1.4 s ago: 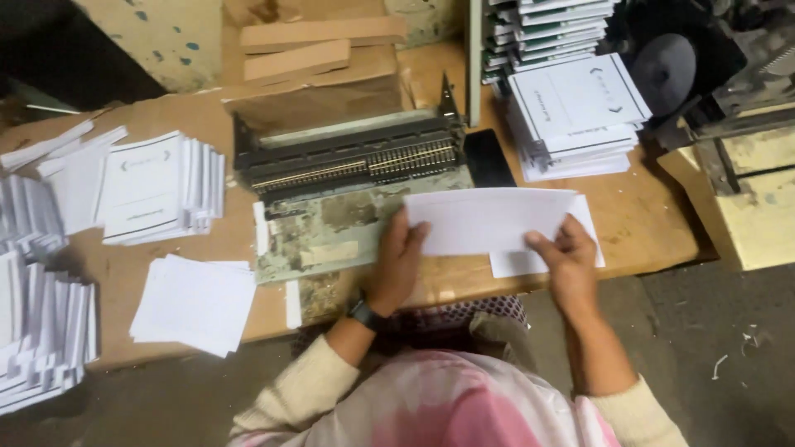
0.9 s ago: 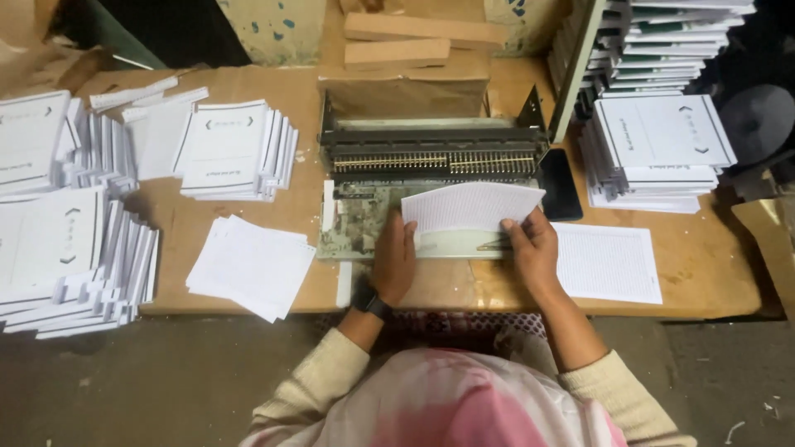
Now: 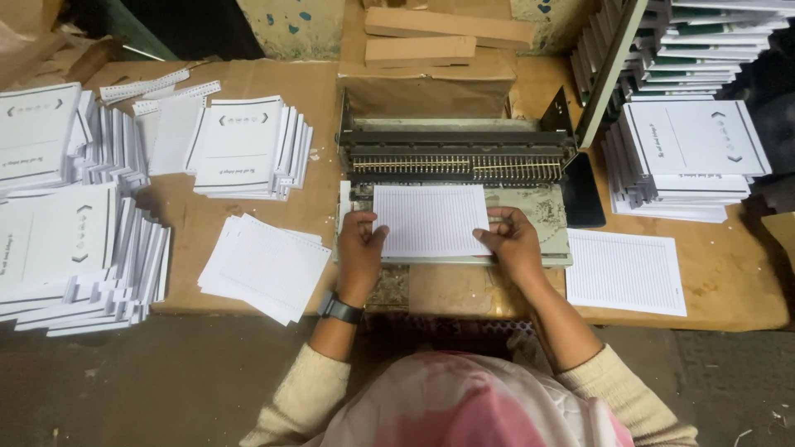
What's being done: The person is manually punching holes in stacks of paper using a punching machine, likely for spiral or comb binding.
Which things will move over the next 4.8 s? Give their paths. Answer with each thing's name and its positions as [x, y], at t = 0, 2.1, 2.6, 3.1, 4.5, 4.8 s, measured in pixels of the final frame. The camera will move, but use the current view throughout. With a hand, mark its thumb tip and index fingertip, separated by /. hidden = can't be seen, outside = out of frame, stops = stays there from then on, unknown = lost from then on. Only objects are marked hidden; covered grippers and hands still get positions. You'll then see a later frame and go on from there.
bunch of lined paper sheets: [430, 221] [416, 196] [418, 202] stops
punching machine lever: [611, 72] [608, 233] [681, 69] [622, 63] [618, 71] [618, 71]
left hand: [381, 228]/[372, 219] [411, 222]/[411, 211] [415, 229]/[412, 214] [412, 229]/[405, 215] [405, 199]/[396, 171] [425, 235]/[422, 212]
right hand: [477, 233]/[489, 215] [624, 319]/[650, 324] outside/[788, 30] [642, 47]/[631, 11] [465, 216]/[450, 183] [511, 234]/[480, 210]

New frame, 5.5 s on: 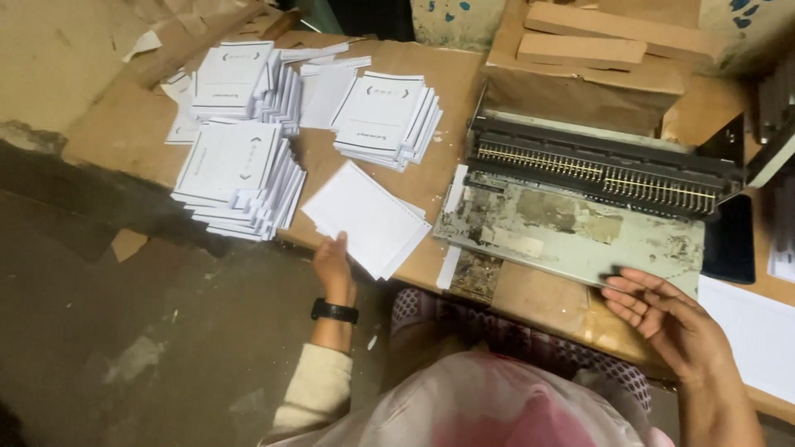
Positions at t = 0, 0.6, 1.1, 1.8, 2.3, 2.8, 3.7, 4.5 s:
bunch of lined paper sheets: [752, 335] [752, 335] [752, 335] [767, 337] [760, 335] [751, 330] [636, 254] [556, 231]
left hand: [343, 234]/[340, 238] [463, 238]/[461, 216] [787, 363]/outside outside outside/[793, 341] outside [586, 232]/[586, 226] [498, 229]/[489, 212]
right hand: [646, 297]/[620, 272] outside outside outside outside outside [686, 274]/[705, 263] [601, 263]/[617, 244]

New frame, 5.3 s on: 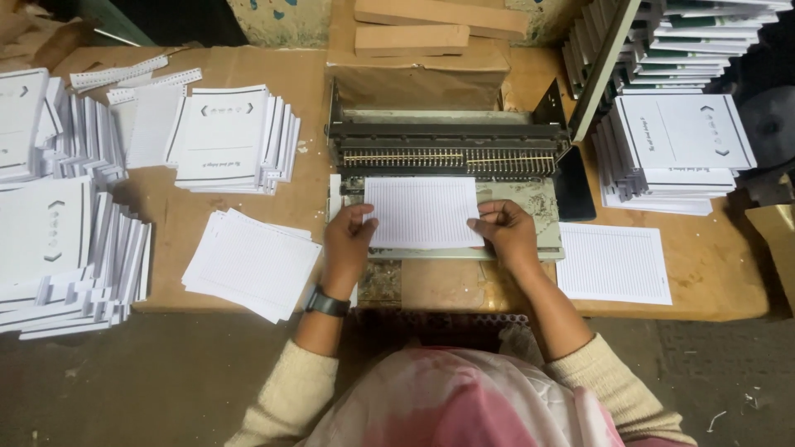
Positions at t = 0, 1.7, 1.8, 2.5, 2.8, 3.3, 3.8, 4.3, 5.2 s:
bunch of lined paper sheets: [422, 212] [406, 204] [405, 201] [405, 199] [402, 201] [405, 205] [403, 204] [404, 203] [251, 255]
punching machine lever: [604, 68] [640, 95] [660, 122] [668, 84] [643, 34] [609, 79] stops
left hand: [371, 220]/[370, 209] [413, 228]/[415, 217] [411, 226]/[414, 215] [415, 231]/[413, 213] [399, 199]/[396, 181] [382, 186]/[377, 171] [369, 193]/[374, 171] [389, 210]/[389, 184] [228, 277]/[222, 275]
right hand: [470, 223]/[481, 211] [692, 24]/outside [702, 102]/[773, 65] outside/[789, 29] [635, 21]/outside [482, 193]/[478, 179] [476, 208]/[495, 191] [503, 217]/[486, 189] [538, 259]/[511, 243]

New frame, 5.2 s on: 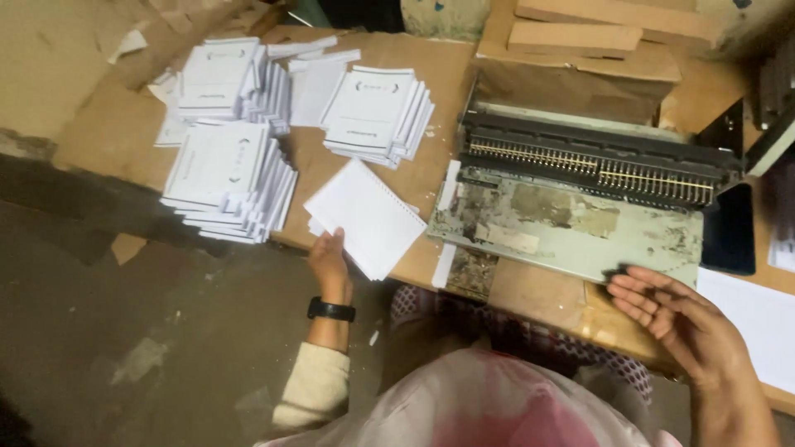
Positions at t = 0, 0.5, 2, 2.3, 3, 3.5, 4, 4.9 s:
bunch of lined paper sheets: [752, 325] [752, 325] [765, 329] [763, 330] [748, 322] outside [571, 226] [538, 204]
left hand: [342, 230]/[338, 228] [382, 243]/[375, 227] outside outside outside [771, 396]/[783, 398] [559, 265]/[570, 262] [522, 227]/[531, 217]
right hand: [656, 296]/[625, 271] outside outside outside outside outside [631, 260]/[645, 244] [591, 211]/[605, 201]

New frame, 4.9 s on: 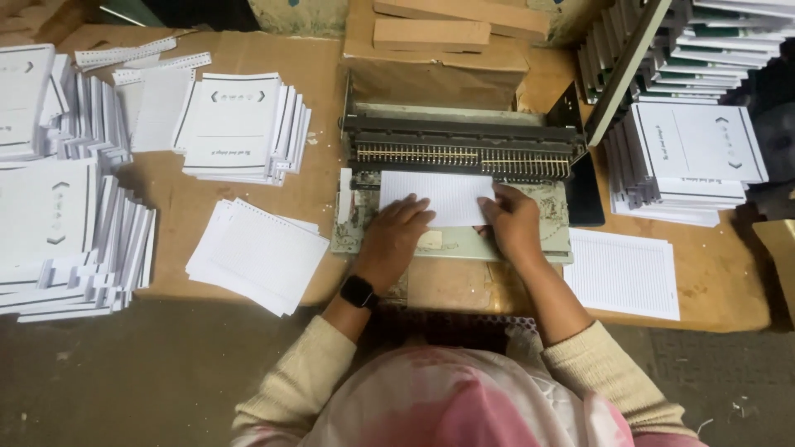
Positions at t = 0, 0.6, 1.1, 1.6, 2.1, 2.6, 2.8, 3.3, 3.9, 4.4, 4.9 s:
bunch of lined paper sheets: [436, 200] [411, 197] [414, 197] [414, 193] [415, 201] stops
punching machine lever: [627, 71] [627, 71] [627, 71] [635, 219] [656, 193] [647, 38] [640, 78] stops
left hand: [427, 227]/[433, 215] [415, 226]/[419, 212] [422, 225]/[423, 212] [417, 219]/[421, 208] [422, 232]/[422, 213] [419, 231]/[420, 211] [404, 208]/[409, 187] [398, 177]/[385, 166] [385, 185]/[387, 167] [380, 185]/[385, 167] [407, 213]/[413, 189]
right hand: [483, 200]/[492, 188] [458, 197]/[471, 182] [544, 113]/[554, 99] [687, 254]/[721, 279] [713, 252]/[748, 225] outside [624, 91]/[627, 70] [461, 193]/[448, 172] [463, 209]/[450, 171] [509, 215]/[522, 190] [519, 237]/[494, 210]

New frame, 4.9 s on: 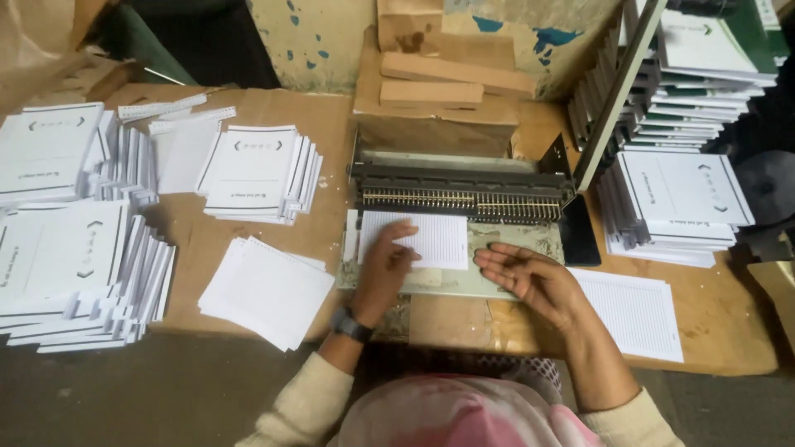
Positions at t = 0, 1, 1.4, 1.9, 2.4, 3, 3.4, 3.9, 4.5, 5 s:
bunch of lined paper sheets: [414, 240] [266, 289] stops
bunch of lined paper sheets: [627, 314] [627, 314] [627, 314] [628, 311] [627, 310] [594, 295] [532, 257] [513, 246] [454, 260] [450, 258]
left hand: [408, 250]/[413, 228] [243, 308]/[234, 331] [334, 294]/[336, 293] [584, 351]/[602, 339] [585, 351]/[599, 339] [545, 270]/[542, 251] [483, 253]/[480, 243] [459, 259]/[446, 248] [408, 262]/[400, 248] [404, 259]/[395, 244]
right hand: [514, 273]/[491, 247] [549, 307]/[527, 294] [703, 356]/[691, 340] [688, 351]/[687, 344] [660, 324]/[662, 316] [640, 312]/[648, 303] [560, 265]/[569, 257] [546, 262]/[548, 248] [490, 272]/[511, 249] [496, 265]/[507, 252]

